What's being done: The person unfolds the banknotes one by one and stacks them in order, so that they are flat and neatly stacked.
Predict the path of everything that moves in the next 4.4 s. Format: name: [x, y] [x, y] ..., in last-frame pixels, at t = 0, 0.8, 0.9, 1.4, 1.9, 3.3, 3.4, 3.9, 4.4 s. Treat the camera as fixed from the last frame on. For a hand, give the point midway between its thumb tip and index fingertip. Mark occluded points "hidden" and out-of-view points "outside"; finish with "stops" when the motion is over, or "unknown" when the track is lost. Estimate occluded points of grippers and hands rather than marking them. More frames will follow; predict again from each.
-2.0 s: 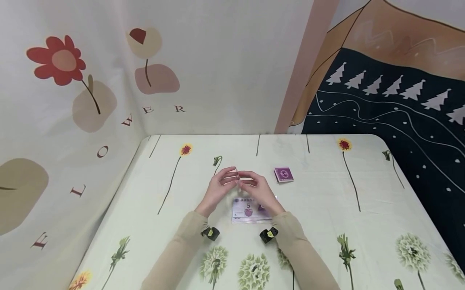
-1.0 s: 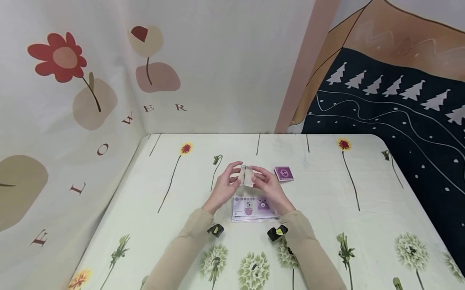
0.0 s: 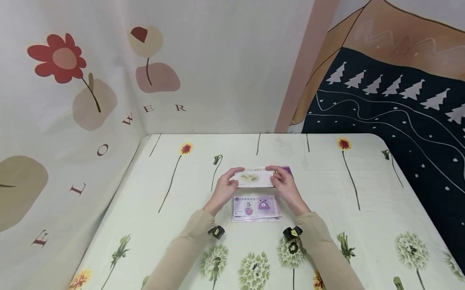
white and green banknote: [254, 177] [258, 184] [258, 184] [258, 186] [257, 189] [261, 202] [260, 203] [258, 205] [257, 206]
left hand: [234, 176] [238, 180] [237, 181] [236, 184] [235, 187] [233, 199] stops
right hand: [262, 172] [266, 180] [266, 181] [266, 182] [266, 186] [265, 199] [265, 200] [264, 202] [264, 204]

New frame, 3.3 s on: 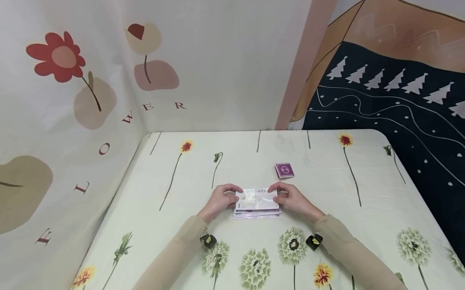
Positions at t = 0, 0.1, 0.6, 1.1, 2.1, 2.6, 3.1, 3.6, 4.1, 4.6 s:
left hand: [234, 196] [233, 196] [233, 198] [233, 197] [243, 186] [254, 179] [264, 176] [272, 173] [273, 169] [273, 169]
right hand: [266, 196] [265, 197] [265, 199] [264, 201] [281, 178] [283, 169] stops

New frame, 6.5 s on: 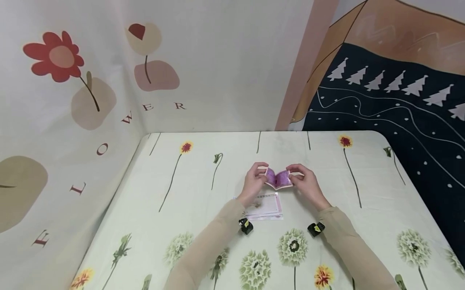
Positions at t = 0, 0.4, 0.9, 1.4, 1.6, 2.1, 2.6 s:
purple banknote: [278, 179] [275, 180] [273, 182] [269, 184] [268, 186] [263, 190] [258, 196]
left hand: [262, 173] [256, 176] [252, 180] [247, 183] [246, 184] [240, 189] [235, 197]
right hand: [283, 173] [283, 174] [283, 178] [280, 180] [279, 181] [274, 186] [269, 194]

